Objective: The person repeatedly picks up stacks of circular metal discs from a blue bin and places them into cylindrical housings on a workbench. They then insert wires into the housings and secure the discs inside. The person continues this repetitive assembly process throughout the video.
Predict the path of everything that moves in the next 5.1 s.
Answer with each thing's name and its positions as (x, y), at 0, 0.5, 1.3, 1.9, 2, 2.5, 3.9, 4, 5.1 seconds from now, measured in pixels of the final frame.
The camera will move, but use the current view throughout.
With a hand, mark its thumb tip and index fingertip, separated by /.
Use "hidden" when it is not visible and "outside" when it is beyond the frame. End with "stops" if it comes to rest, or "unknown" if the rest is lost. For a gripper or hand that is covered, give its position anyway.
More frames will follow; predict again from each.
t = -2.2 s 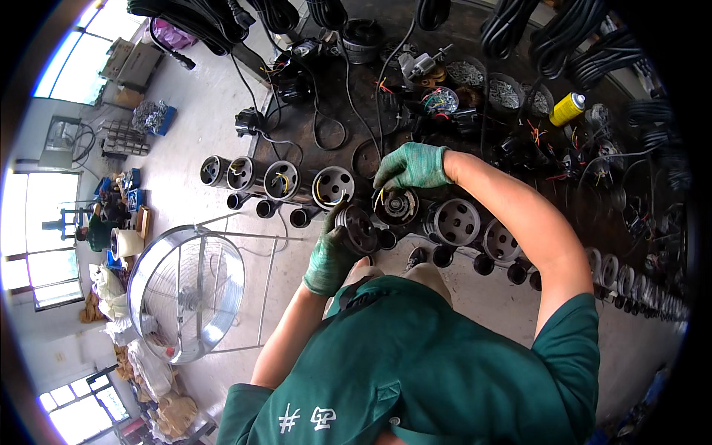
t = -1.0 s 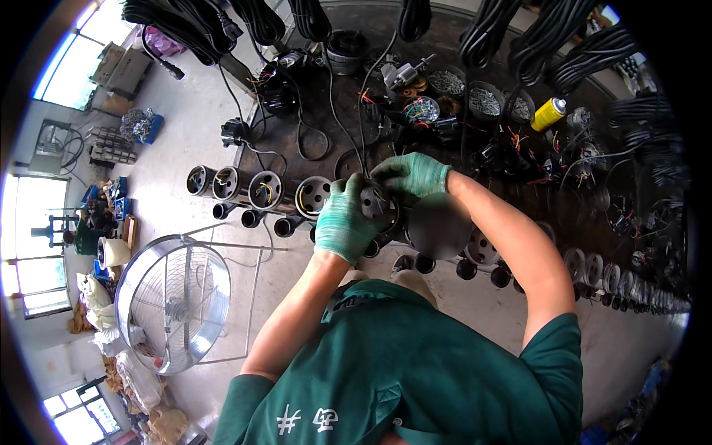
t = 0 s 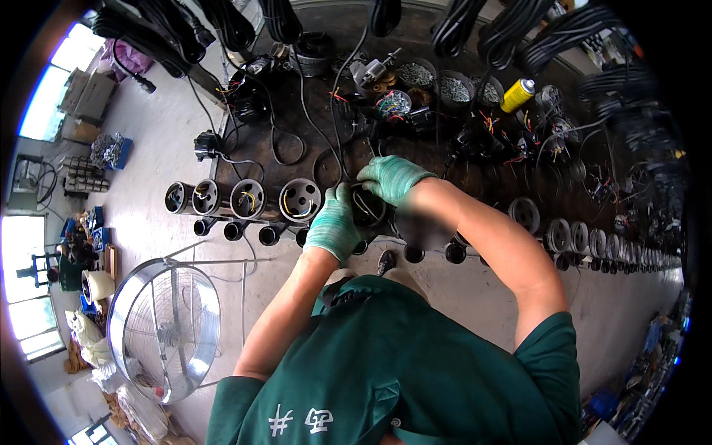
round gray metal disc with holes: (425, 214) (425, 214) (425, 214) (424, 212) (419, 190) (353, 204) (452, 229) (455, 228) (476, 232)
left hand: (378, 231)/(349, 185) (382, 237)/(385, 218) (459, 347)/(462, 330) (417, 240)/(439, 173) (417, 229)/(435, 154) (348, 214)/(357, 159) (432, 240)/(435, 182) (432, 240)/(441, 181) (416, 241)/(448, 194)
right hand: (366, 186)/(362, 178) (437, 242)/(441, 234) (426, 249)/(429, 240) (443, 220)/(438, 213) (438, 205)/(430, 194) (436, 223)/(429, 202) (440, 211)/(435, 189) (445, 213)/(439, 189) (490, 252)/(492, 240)

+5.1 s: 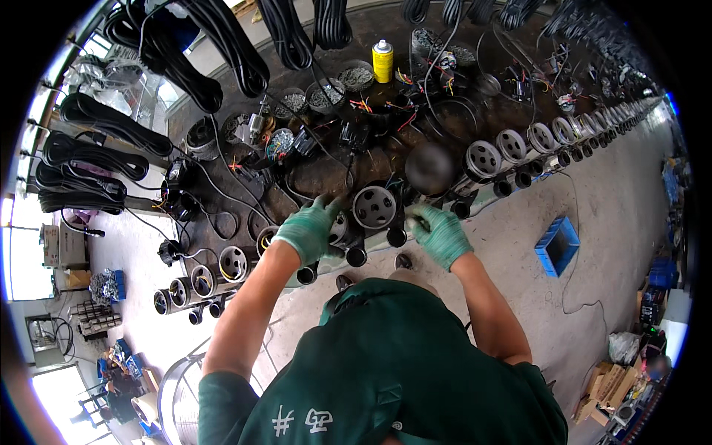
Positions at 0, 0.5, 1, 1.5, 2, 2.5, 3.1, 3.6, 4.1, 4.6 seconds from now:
round gray metal disc with holes: (374, 207) (361, 196) (337, 194) (351, 193) (359, 191) (367, 193) (371, 201) (370, 201) (374, 199) (383, 198)
left hand: (339, 249)/(345, 193) (368, 215)/(353, 165) (352, 209)/(317, 163) (343, 188)/(343, 163) (363, 192)/(353, 162) (378, 216)/(359, 162) (384, 227)/(365, 168) (378, 226)/(362, 171) (385, 221)/(366, 166) (388, 220)/(384, 164)
right hand: (411, 221)/(409, 208) (395, 214)/(400, 204) (374, 200)/(384, 192) (387, 205)/(387, 201) (383, 214)/(379, 202) (380, 213)/(378, 199) (393, 198)/(381, 187) (393, 196)/(387, 189) (403, 197)/(396, 191) (409, 199)/(404, 185)

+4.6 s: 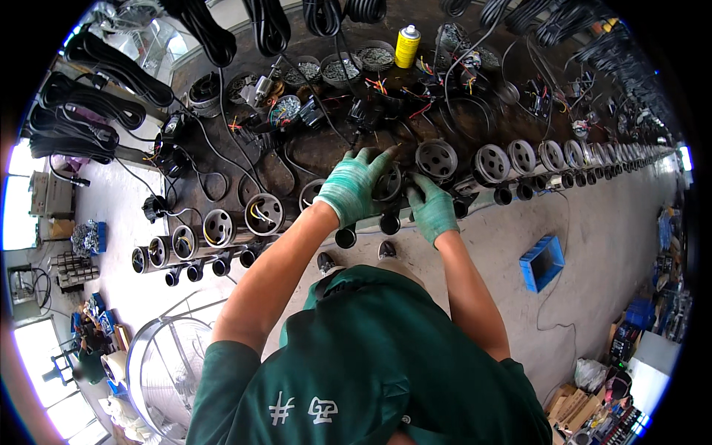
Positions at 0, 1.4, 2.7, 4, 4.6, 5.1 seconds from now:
round gray metal disc with holes: (436, 158) (436, 158) (394, 153) (408, 229) (414, 221) (412, 216)
left hand: (385, 206)/(392, 148) (407, 191)/(415, 130) (402, 179)/(372, 125) (407, 236)/(385, 214) (414, 231)/(389, 205) (417, 229)/(384, 202)
right hand: (411, 188)/(408, 173) (450, 211)/(448, 197) (444, 198)/(442, 189) (411, 190)/(396, 192) (414, 193)/(402, 193) (407, 194)/(397, 194)

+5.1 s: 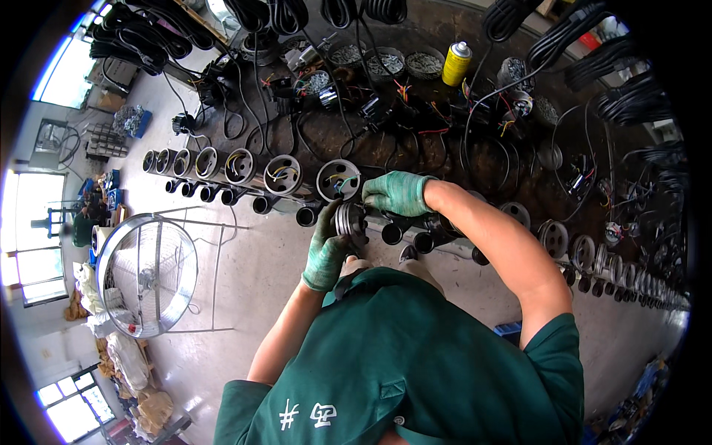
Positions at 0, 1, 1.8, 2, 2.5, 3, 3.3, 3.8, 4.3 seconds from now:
round gray metal disc with holes: (352, 224) (371, 218) (384, 213) (387, 211) (392, 205) (401, 199) (401, 194) (388, 192) (413, 186)
left hand: (347, 237)/(342, 200) (385, 239)/(357, 192) (402, 231)/(372, 191) (405, 229)/(376, 190) (411, 225)/(378, 185) (397, 218)/(382, 183) (394, 202)/(390, 185) (385, 206)/(388, 183) (287, 308)/(279, 297)
right hand: (369, 203)/(364, 199) (382, 201)/(373, 197) (398, 195)/(389, 191) (394, 196)/(384, 186) (402, 203)/(407, 190) (407, 178)/(400, 172) (417, 181)/(399, 165) (405, 214)/(392, 167) (414, 214)/(404, 159)

